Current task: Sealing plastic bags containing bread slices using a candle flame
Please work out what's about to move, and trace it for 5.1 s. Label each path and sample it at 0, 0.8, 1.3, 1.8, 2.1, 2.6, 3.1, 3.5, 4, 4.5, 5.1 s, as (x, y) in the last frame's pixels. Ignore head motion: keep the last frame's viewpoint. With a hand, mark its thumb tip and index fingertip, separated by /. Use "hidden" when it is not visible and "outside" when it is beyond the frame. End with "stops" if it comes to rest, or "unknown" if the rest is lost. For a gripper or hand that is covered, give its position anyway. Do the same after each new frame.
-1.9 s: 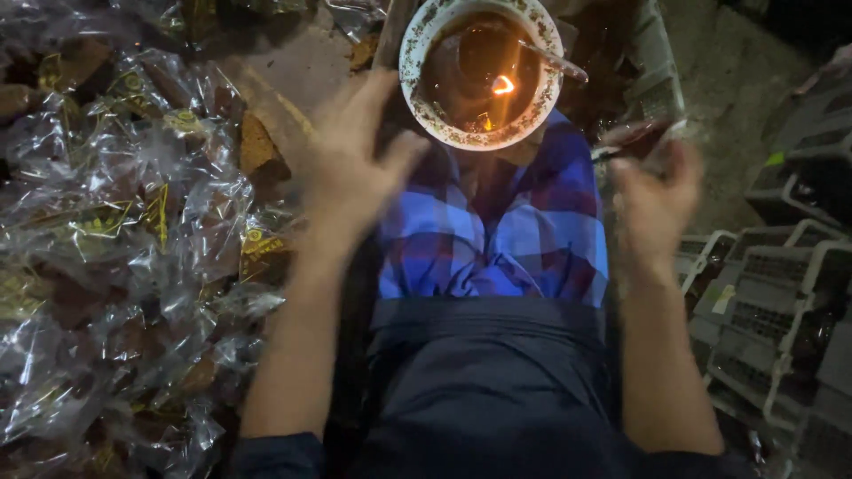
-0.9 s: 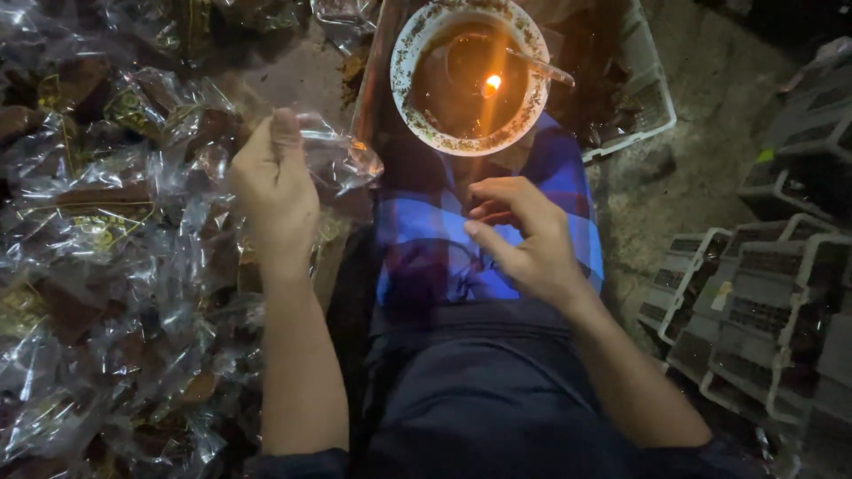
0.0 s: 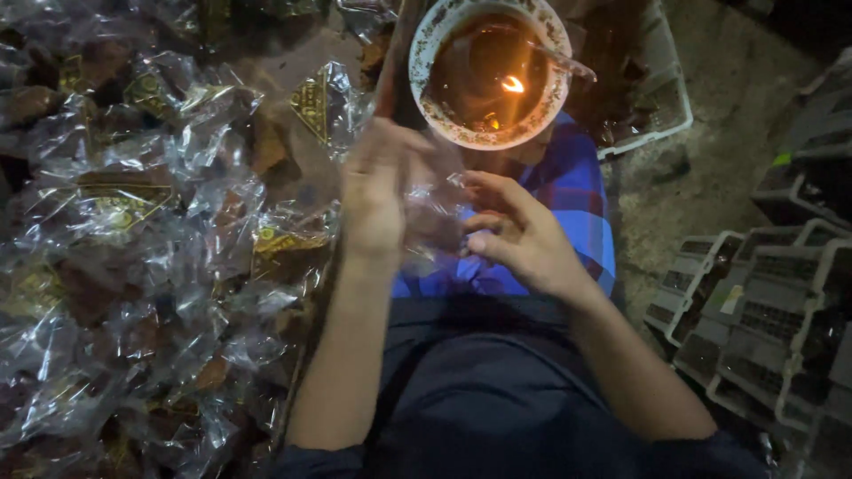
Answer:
bread slice in clear plastic bag with gold label: (429, 206) (541, 217) (563, 247) (573, 208) (538, 244) (556, 217) (556, 204) (553, 199) (538, 186) (518, 181) (556, 179)
left hand: (390, 126)/(430, 149) (539, 192)/(540, 197) (561, 243)/(555, 239) (526, 191)/(528, 152) (503, 179)/(510, 148) (526, 227)/(526, 216) (532, 224)/(538, 182) (545, 211)/(537, 194) (512, 177)/(509, 187) (497, 164)/(492, 172) (554, 195)/(550, 162)
right hand: (467, 242)/(468, 179) (554, 215)/(559, 164) (594, 184)/(584, 179) (605, 179)/(607, 172) (573, 266)/(566, 267) (582, 214)/(602, 177) (612, 180)/(594, 193) (603, 187)/(580, 193) (586, 169)/(593, 179) (553, 180)/(561, 182) (610, 170)/(630, 188)

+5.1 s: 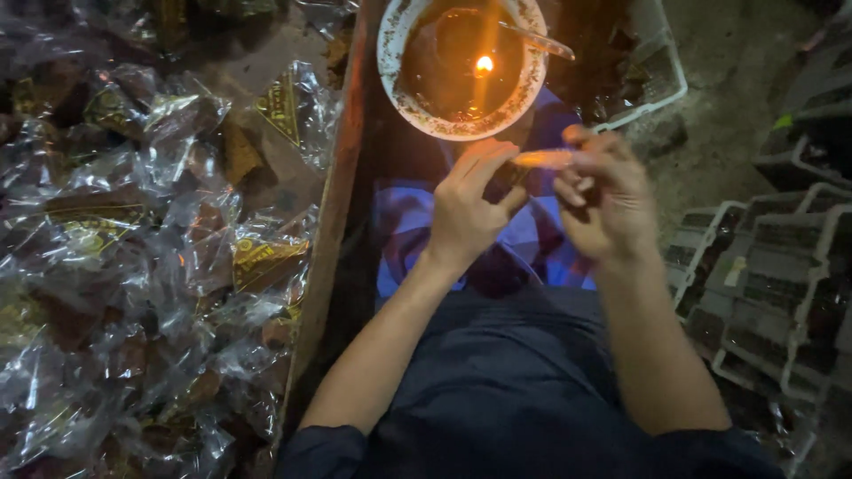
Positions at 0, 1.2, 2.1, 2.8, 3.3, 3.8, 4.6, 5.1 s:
bread slice in clear plastic bag with gold label: (524, 168) (488, 130) (504, 181) hidden hidden hidden hidden hidden
bread slice in clear plastic bag with gold label: (286, 106) (286, 106) (286, 106) (293, 109) (464, 212) (484, 222) (487, 206) (501, 204)
left hand: (526, 183)/(517, 150) (491, 119)/(492, 135) (511, 217)/(514, 150) (308, 120)/(268, 100) (469, 183)/(468, 184) (472, 202)/(474, 198) (448, 195)/(464, 191) (514, 212)/(517, 169)
right hand: (577, 154)/(598, 170) (577, 162)/(579, 169) (503, 188)/(524, 177) (562, 173)/(603, 123) (490, 200)/(493, 174) (563, 188)/(577, 182) (526, 189)/(524, 180) (540, 193)/(525, 186)

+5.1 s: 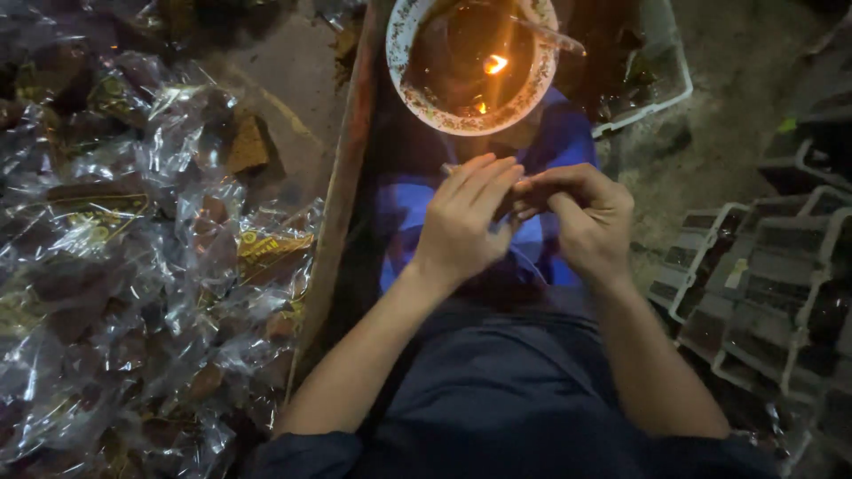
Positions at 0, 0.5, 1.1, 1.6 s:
bread slice in clear plastic bag with gold label: (506, 200) (495, 119) (497, 125) (536, 178)
left hand: (517, 208)/(522, 164) (501, 118)/(504, 130) (503, 106)/(505, 116) (530, 206)/(532, 171)
right hand: (544, 189)/(530, 182) (673, 145)/(679, 127) (620, 164)/(621, 150) (540, 178)/(541, 180)

